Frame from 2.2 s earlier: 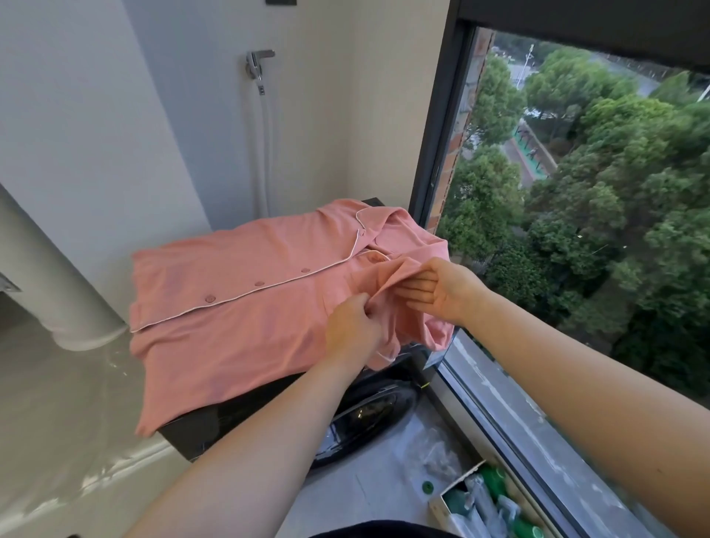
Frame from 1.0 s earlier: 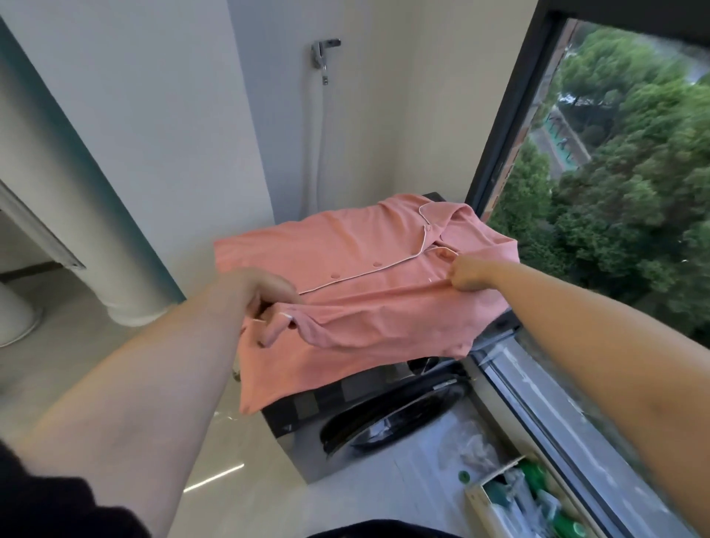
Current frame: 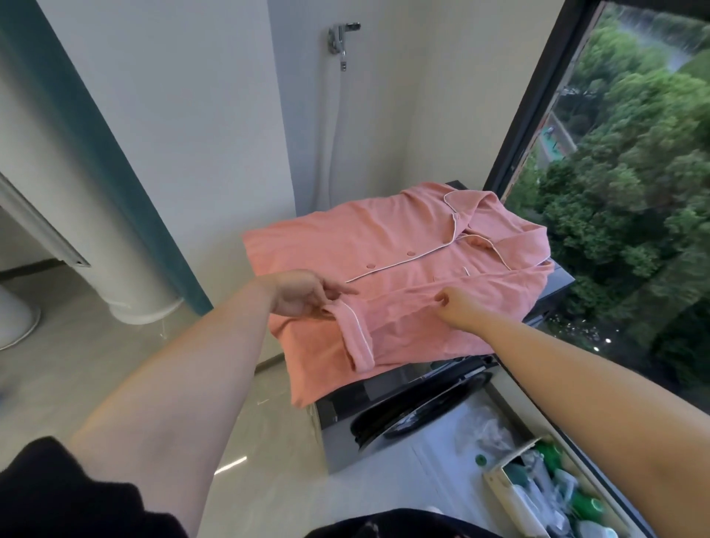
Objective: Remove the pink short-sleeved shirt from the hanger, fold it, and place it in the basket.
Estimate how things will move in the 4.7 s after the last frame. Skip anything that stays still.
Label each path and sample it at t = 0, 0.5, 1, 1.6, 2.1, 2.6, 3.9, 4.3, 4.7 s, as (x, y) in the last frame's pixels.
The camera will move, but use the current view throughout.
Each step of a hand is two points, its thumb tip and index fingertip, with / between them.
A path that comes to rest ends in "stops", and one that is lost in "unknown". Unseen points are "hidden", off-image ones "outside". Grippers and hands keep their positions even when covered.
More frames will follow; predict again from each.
pink pajama shirt: (394, 280) (383, 263) (396, 253) (398, 260) (403, 253) (402, 261) (400, 269) (400, 273) (404, 276)
left hand: (324, 310)/(358, 299) (400, 296)/(382, 298) (458, 282)/(427, 289) (454, 288)/(434, 279) (450, 271)/(448, 267) (429, 300)/(427, 305) (384, 210)/(383, 192) (375, 195)/(365, 207) (396, 215)/(382, 231)
right hand: (441, 305)/(436, 299) (453, 337)/(430, 313) (491, 287)/(493, 290) (509, 264)/(516, 251) (493, 267)/(494, 271) (478, 268)/(473, 262) (421, 203)/(425, 189) (404, 192)/(409, 189) (405, 185)/(409, 200)

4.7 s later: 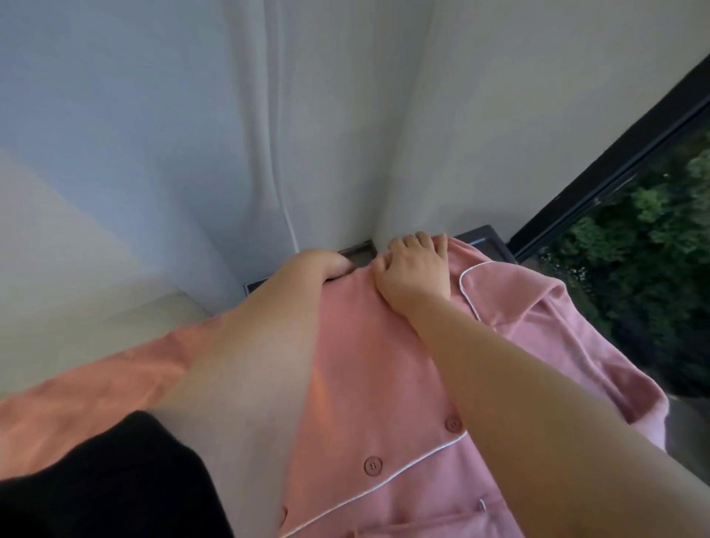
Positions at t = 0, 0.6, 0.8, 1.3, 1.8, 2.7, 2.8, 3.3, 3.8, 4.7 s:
pink pajama shirt: (372, 410) (371, 396) (369, 394) (362, 395) (356, 410) (363, 410) (366, 411) (368, 413) (353, 423) outside
left hand: (372, 266)/(350, 277) (338, 209)/(338, 218) (347, 201)/(348, 210) (327, 192)/(348, 197) (348, 232)/(354, 191) (351, 268)/(360, 229) (358, 261)/(381, 247) (345, 268)/(371, 239) (358, 306)/(359, 313) (172, 367)/(216, 372)
right hand: (385, 252)/(395, 261) (387, 252)/(396, 260) (386, 253)/(396, 257) (419, 247)/(430, 239) (438, 247)/(437, 198) (467, 183)/(474, 186) (459, 197)/(454, 195) (514, 278)/(477, 264) (415, 324)/(425, 308) (350, 419)/(354, 445)

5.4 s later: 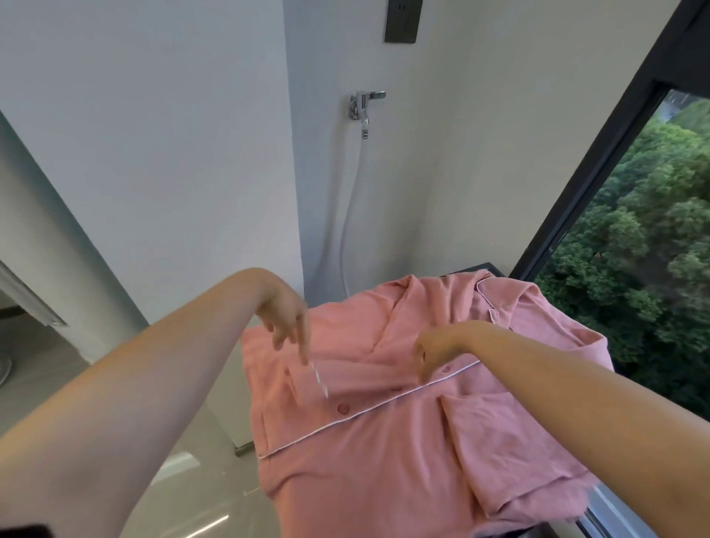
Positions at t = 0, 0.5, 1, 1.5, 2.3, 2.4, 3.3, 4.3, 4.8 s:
pink pajama shirt: (410, 405) (415, 397) (414, 388) (418, 393) (409, 376) (410, 377) (423, 383) (414, 383) (407, 358)
left hand: (270, 343)/(303, 360) (341, 383)/(320, 375) (284, 337)/(297, 323) (334, 323)/(347, 312) (385, 290)/(356, 281) (384, 288)/(348, 285) (421, 328)/(417, 301) (344, 315)/(337, 305) (309, 299)/(308, 294)
right hand: (423, 377)/(428, 373) (402, 317)/(387, 315) (396, 296)/(394, 279) (394, 333)/(386, 329) (447, 277)/(456, 280) (441, 278)/(452, 279) (443, 306)/(441, 285) (433, 276)/(428, 274) (456, 249)/(449, 245)

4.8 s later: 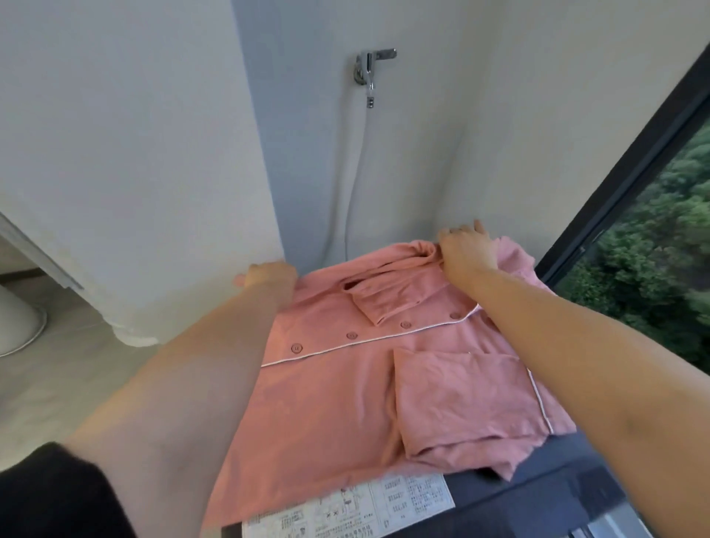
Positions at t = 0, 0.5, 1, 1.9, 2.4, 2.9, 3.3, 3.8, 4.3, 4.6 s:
pink pajama shirt: (383, 366) (374, 402) (386, 421) (390, 415) (403, 408) (389, 391) (408, 387) (454, 382) (431, 394) (434, 395)
left hand: (279, 291)/(282, 284) (305, 348)/(299, 335) (276, 476)/(279, 466) (343, 448)/(360, 408) (367, 400)/(373, 389) (539, 359)/(530, 319) (551, 367)/(544, 331) (526, 369)/(519, 338) (454, 370)/(444, 330) (446, 364)/(483, 318)
right hand: (454, 245)/(448, 239) (499, 318)/(497, 308) (514, 428)/(503, 404) (453, 436)/(461, 396) (486, 420)/(484, 416) (574, 349)/(596, 344) (560, 332)/(571, 344) (643, 301)/(649, 297) (506, 346)/(520, 326) (524, 391)/(506, 350)

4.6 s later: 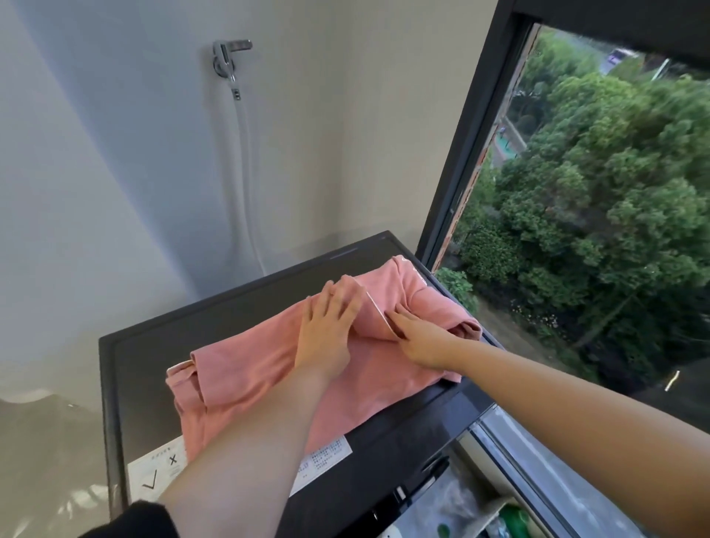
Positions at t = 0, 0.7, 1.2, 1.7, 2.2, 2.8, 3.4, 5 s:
pink pajama shirt: (327, 361) (329, 358) (384, 327) (369, 337) (341, 358) (322, 373) (334, 370) (338, 388)
left hand: (334, 329)/(358, 282) (345, 331)/(362, 295) (361, 330)/(369, 299) (343, 352)/(343, 312) (287, 344)/(272, 348) (282, 300)/(276, 321) (271, 344)/(256, 371) (319, 349)/(317, 309)
right hand: (402, 337)/(387, 306) (406, 299)/(433, 294) (460, 253)/(472, 240) (403, 278)/(421, 252) (351, 314)/(350, 284) (340, 334)/(340, 318) (353, 318)/(339, 284) (354, 360)/(372, 374)

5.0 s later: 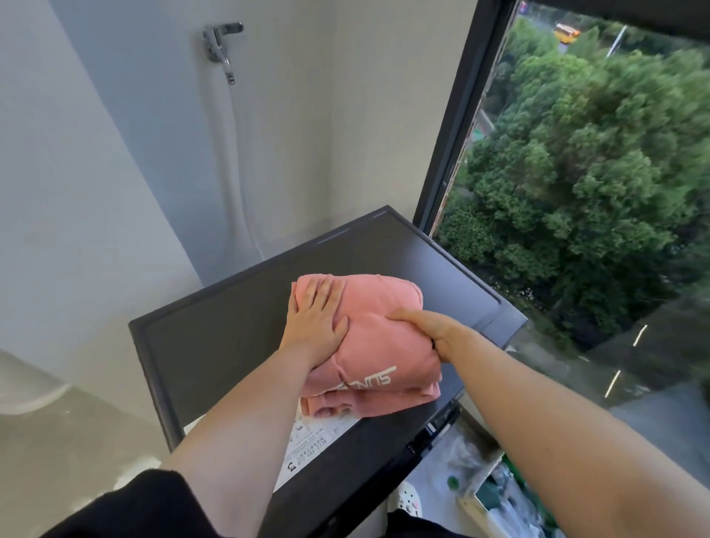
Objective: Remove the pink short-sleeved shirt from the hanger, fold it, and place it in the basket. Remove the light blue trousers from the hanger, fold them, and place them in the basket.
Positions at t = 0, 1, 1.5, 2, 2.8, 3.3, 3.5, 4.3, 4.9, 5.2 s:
pink pajama shirt: (366, 344) outside outside outside outside outside outside outside outside outside
left hand: (345, 311)/(338, 276) outside/(650, 530) outside outside outside outside outside outside outside unknown
right hand: (380, 316)/(394, 330) outside outside outside outside outside outside outside outside unknown

